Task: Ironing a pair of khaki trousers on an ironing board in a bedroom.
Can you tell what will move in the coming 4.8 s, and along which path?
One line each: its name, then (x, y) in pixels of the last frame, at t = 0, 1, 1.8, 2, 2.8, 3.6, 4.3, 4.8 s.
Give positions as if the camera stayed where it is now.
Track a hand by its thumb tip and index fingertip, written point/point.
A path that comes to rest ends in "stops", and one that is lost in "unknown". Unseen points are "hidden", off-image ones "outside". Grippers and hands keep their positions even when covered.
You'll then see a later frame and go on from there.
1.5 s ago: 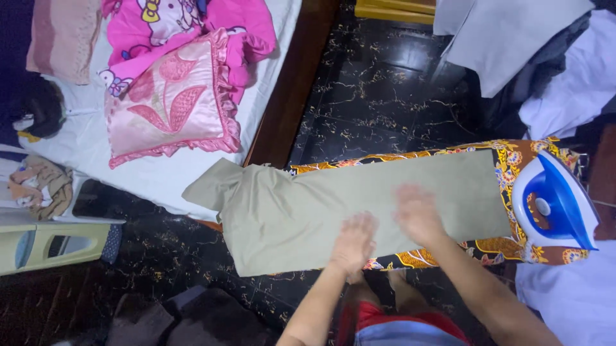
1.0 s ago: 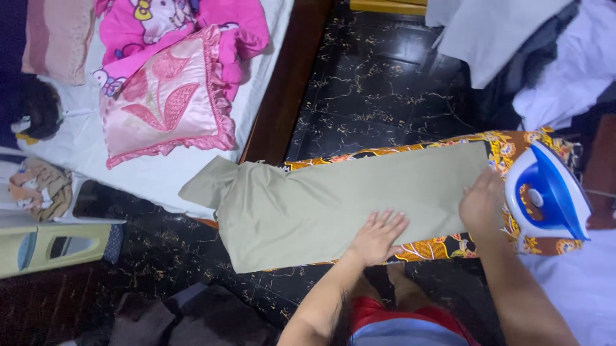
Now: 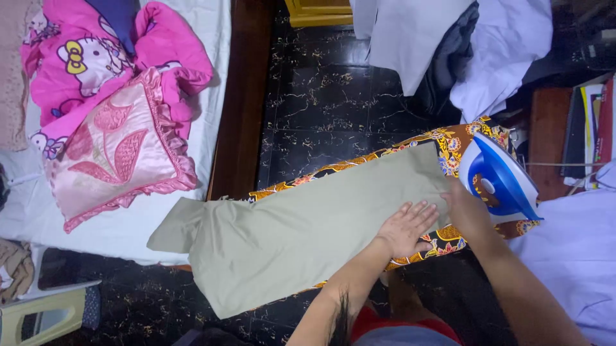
blue and white iron: (497, 180) (387, 213) (351, 220) (298, 237) (324, 229) (387, 207) (336, 232) (333, 227)
khaki trousers: (308, 231) (307, 215) (295, 217) (297, 211) (298, 211) (298, 213) (301, 213) (284, 214)
left hand: (430, 248)/(437, 213) (269, 270)/(258, 269) (234, 277)/(232, 273) (233, 275)/(233, 268) (260, 259)/(264, 257) (287, 250)/(288, 246) (230, 280)/(235, 271) (213, 288)/(220, 269)
right hand: (443, 194)/(448, 178) (382, 224)/(376, 215) (329, 243)/(334, 229) (272, 266)/(277, 250) (298, 258)/(304, 245) (381, 229)/(382, 216) (303, 251)/(312, 237) (296, 248)/(305, 233)

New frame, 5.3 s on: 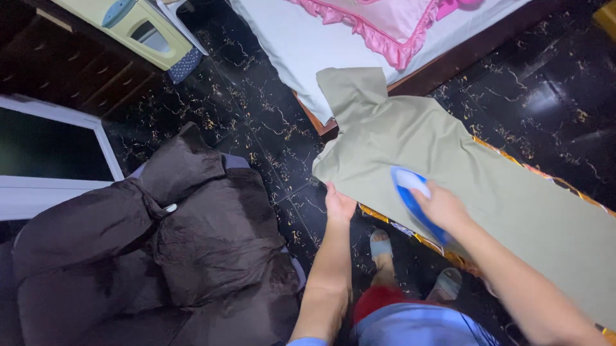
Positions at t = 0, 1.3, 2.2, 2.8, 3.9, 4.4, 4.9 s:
blue and white iron: (419, 202) (504, 241) (432, 226) (551, 265) (511, 207) (597, 271) (577, 265)
khaki trousers: (457, 187) (462, 201) (464, 199) (461, 205) (458, 210) (460, 207) (452, 202)
left hand: (327, 181)/(343, 170) (358, 186)/(358, 181) (363, 188)/(364, 184) (408, 219)/(403, 214) (402, 216)/(398, 213) (407, 214)/(405, 209) (402, 213)/(404, 210)
right hand: (412, 191)/(426, 190) (504, 233)/(514, 234) (418, 226)/(429, 223) (554, 256)/(556, 254) (502, 195)/(510, 194) (611, 248)/(603, 262) (595, 249)/(598, 256)

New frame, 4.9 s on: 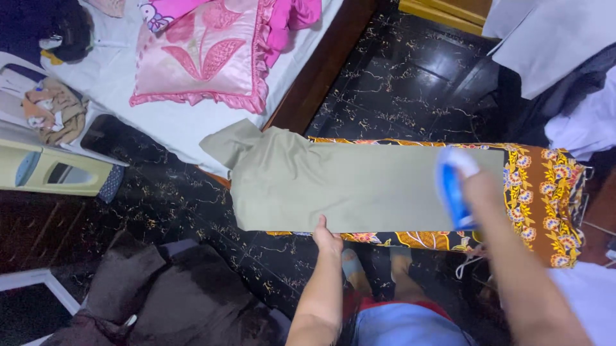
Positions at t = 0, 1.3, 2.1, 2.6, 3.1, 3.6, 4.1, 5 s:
blue and white iron: (457, 187) (410, 162) (461, 226) (469, 195) (344, 215) (420, 184) (407, 177) (465, 179)
left hand: (322, 216)/(325, 212) (324, 215)/(324, 212) (317, 215)/(320, 213) (317, 216)/(322, 213) (303, 220)/(308, 216) (303, 222)/(307, 217) (316, 215)/(317, 213) (318, 215)/(320, 213)
right hand: (458, 169)/(468, 172) (399, 153)/(410, 147) (462, 208)/(478, 215) (468, 175)/(483, 186) (330, 214)/(341, 204) (407, 172)/(417, 167) (399, 163)/(411, 160) (464, 154)/(473, 166)

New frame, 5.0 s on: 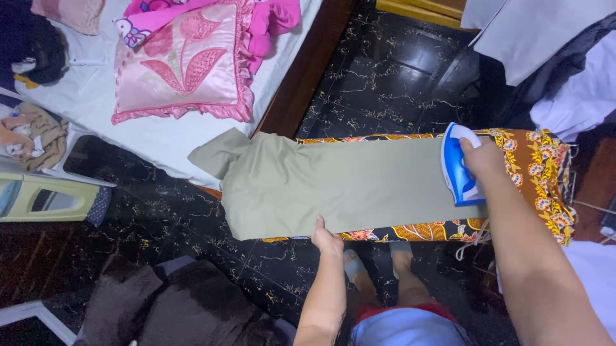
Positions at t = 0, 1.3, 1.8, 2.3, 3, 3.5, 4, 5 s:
blue and white iron: (463, 164) (543, 187) (527, 189) (527, 189) (527, 189) (528, 174) (469, 170) (314, 171)
khaki trousers: (345, 185) (359, 184) (355, 186) (358, 195) (355, 212) (351, 200) (340, 202) (308, 194)
left hand: (319, 215)/(321, 213) (303, 224)/(307, 217) (263, 232)/(270, 221) (237, 228)/(239, 222) (242, 238)/(237, 233) (256, 232)/(256, 232) (244, 237)/(230, 243) (260, 229)/(244, 228)
right hand: (460, 140)/(470, 151) (511, 195)/(523, 189) (482, 190)/(500, 191) (503, 202)/(503, 197) (499, 248)/(502, 249) (506, 198)/(516, 194) (455, 184)/(464, 166) (302, 166)/(307, 155)

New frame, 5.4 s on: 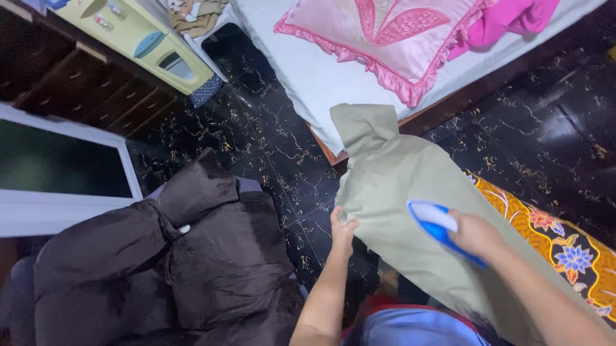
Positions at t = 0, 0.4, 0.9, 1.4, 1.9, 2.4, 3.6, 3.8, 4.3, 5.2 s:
blue and white iron: (441, 229) (416, 196) (447, 187) (481, 233) (509, 261) (451, 242) (454, 233) (455, 217) (465, 264) (468, 261)
khaki trousers: (431, 221) (430, 225) (431, 228) (444, 234) (443, 235) (452, 246) (440, 236) (439, 236) (444, 241) (449, 250)
left hand: (358, 221)/(340, 205) (357, 223)/(343, 204) (355, 223)/(343, 208) (356, 224)/(343, 208) (368, 229)/(358, 227) (389, 247)/(387, 246) (391, 247)/(389, 249) (391, 247)/(388, 247) (385, 248)/(383, 245) (402, 259)/(398, 256)
right hand: (449, 226)/(445, 213) (422, 194)/(422, 185) (461, 181)/(467, 174) (496, 233)/(503, 223) (526, 263)/(534, 252) (464, 245)/(459, 236) (463, 226)/(466, 212) (465, 215)/(471, 205) (482, 262)/(480, 253) (487, 269)/(482, 259)

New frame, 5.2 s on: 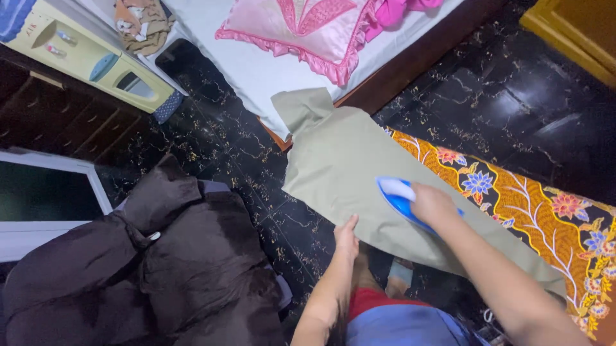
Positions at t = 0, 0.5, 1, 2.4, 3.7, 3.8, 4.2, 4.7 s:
blue and white iron: (408, 201) (409, 200) (383, 142) (464, 214) (412, 184) (393, 201) (439, 202) (420, 225)
khaki trousers: (395, 197) (391, 194) (382, 190) (388, 197) stops
left hand: (355, 213)/(352, 213) (360, 217)/(358, 212) (362, 221)/(362, 217) (351, 219)/(355, 218) (355, 224)/(359, 221) (355, 224)/(359, 221) (353, 224)/(361, 221) (361, 230)/(367, 229)
right hand: (418, 200)/(414, 194) (419, 198)/(413, 192) (390, 133)/(393, 126) (469, 211)/(471, 204) (414, 178)/(413, 168) (397, 196)/(396, 186) (450, 197)/(453, 185) (433, 228)/(428, 219)

